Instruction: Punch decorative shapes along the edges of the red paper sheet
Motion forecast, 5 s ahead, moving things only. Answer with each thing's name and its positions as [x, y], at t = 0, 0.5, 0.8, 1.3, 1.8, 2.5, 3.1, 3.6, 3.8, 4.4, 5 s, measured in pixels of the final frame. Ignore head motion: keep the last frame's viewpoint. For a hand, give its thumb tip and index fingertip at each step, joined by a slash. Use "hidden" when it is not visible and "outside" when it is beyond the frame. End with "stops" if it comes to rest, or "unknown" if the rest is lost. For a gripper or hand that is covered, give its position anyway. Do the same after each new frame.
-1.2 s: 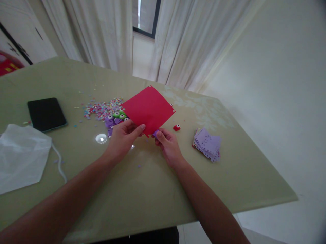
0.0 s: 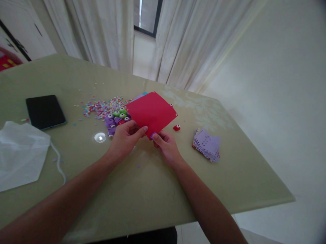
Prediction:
red paper sheet: [152, 114] [153, 114] [153, 114] [151, 111] [158, 123] [153, 112] [146, 113] [142, 112] [145, 112] [146, 116] [146, 115]
purple craft punch: [154, 136] [155, 136] [154, 136] [161, 132] [181, 124] [166, 130] [158, 136] [160, 133] [159, 133] [156, 135] [156, 136]
left hand: [151, 128]/[146, 130] [151, 129]/[145, 132] [152, 129]/[147, 131] [150, 126]/[146, 128] [151, 129]/[148, 131] [150, 126]/[145, 127] [146, 122]/[142, 119] [146, 122]/[141, 121] [147, 123]/[142, 122] [149, 125]/[144, 126] [150, 125]/[145, 125]
right hand: [153, 134]/[150, 138] [153, 133]/[151, 139] [153, 132]/[151, 139] [163, 127]/[159, 132] [190, 118]/[179, 120] [167, 126]/[162, 126] [160, 130]/[153, 136] [161, 129]/[156, 132] [160, 130]/[155, 134] [156, 131]/[153, 136] [156, 131]/[152, 136]

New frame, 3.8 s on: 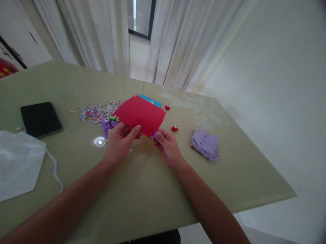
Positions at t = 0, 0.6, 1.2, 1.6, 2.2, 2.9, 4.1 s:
red paper sheet: [141, 115] [142, 119] [142, 118] [142, 117] [142, 117] [146, 129] [148, 112]
purple craft punch: [156, 136] [153, 137] [152, 138] [152, 138] [166, 131] [168, 129] [160, 133]
right hand: [156, 132]/[152, 136] [153, 133]/[150, 138] [152, 134]/[149, 139] [152, 133]/[149, 139] [169, 124]/[162, 128] [175, 122]/[165, 125] [155, 131]/[155, 129]

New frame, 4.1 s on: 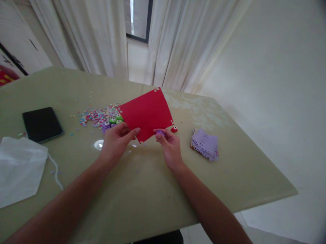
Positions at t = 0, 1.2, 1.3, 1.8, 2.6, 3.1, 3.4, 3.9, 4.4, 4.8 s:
red paper sheet: [147, 115] [140, 111] [141, 112] [141, 113] [142, 113] [140, 112] [140, 111] [152, 117] [134, 105] [129, 102]
purple craft punch: [160, 134] [156, 136] [155, 137] [153, 138] [153, 138] [154, 137] [175, 127] [177, 129] stops
red craft punch: hidden hidden hidden hidden hidden hidden hidden [118, 128] [136, 130] [148, 131]
left hand: [143, 130]/[139, 126] [144, 129]/[140, 129] [145, 129]/[141, 130] [146, 130]/[144, 133] [147, 131]/[145, 132] [146, 130]/[143, 132] [144, 129]/[140, 132] [146, 130]/[143, 134] [127, 118]/[128, 122] [140, 125]/[136, 124]
right hand: [154, 133]/[154, 131] [156, 133]/[153, 135] [156, 133]/[152, 136] [151, 135]/[150, 138] [151, 135]/[149, 137] [156, 132]/[152, 138] [170, 123]/[172, 124] [180, 125]/[180, 124] unknown

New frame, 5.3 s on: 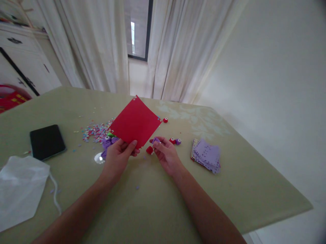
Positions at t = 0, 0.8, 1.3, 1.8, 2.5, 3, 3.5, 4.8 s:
red paper sheet: [135, 123] [134, 122] [133, 121] [143, 127] [144, 128] [144, 128] hidden [137, 122]
purple craft punch: [156, 142] [150, 144] [148, 146] [147, 149] [147, 151] [147, 151] [146, 150] [152, 147]
left hand: [140, 140]/[135, 143] [140, 141]/[137, 142] [140, 141]/[136, 142] [143, 145]/[140, 146] [144, 147]/[140, 151] [144, 147]/[139, 152] unknown
right hand: [153, 142]/[155, 139] [149, 145]/[150, 142] [146, 148]/[147, 144] [145, 148]/[145, 147] [145, 148]/[146, 153] [144, 148]/[145, 153] [143, 149]/[144, 152] [145, 147]/[146, 146]

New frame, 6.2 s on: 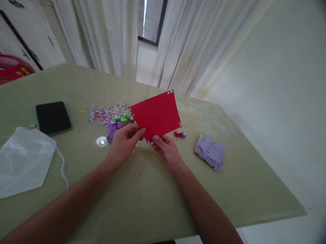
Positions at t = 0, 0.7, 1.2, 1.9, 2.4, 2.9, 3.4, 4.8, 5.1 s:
red paper sheet: [156, 116] [156, 116] [159, 117] [155, 113] [158, 120] [148, 124] [148, 117] stops
purple craft punch: [154, 140] [154, 140] [153, 140] [180, 130] [178, 129] [166, 135] [155, 140] stops
left hand: [147, 130]/[145, 132] [148, 130]/[145, 134] [149, 131]/[145, 135] [146, 127]/[143, 131] [147, 128]/[144, 131] [154, 134]/[152, 135] [143, 125]/[141, 127] stops
right hand: [154, 135]/[153, 141] [152, 136]/[151, 142] [151, 137]/[151, 143] [188, 124]/[180, 127] [184, 125]/[176, 124] [167, 132]/[163, 128] [156, 135]/[151, 135] [152, 139]/[149, 142] [155, 136]/[150, 137]

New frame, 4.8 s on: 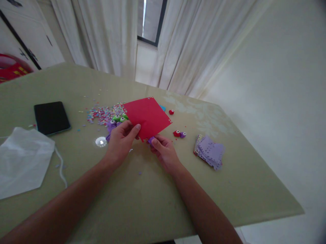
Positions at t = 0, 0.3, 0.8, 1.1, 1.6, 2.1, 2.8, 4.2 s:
left hand: [143, 125]/[142, 127] [144, 125]/[141, 129] [143, 125]/[141, 127] [143, 126]/[141, 128] [143, 126]/[140, 129] [143, 126]/[139, 130] [142, 125]/[139, 129] [145, 129]/[141, 133]
right hand: [151, 139]/[149, 142] [154, 136]/[149, 138] [153, 137]/[149, 140] [152, 137]/[149, 142] [157, 135]/[150, 139] [157, 135]/[151, 139] [155, 135]/[150, 140] [154, 136]/[150, 140]

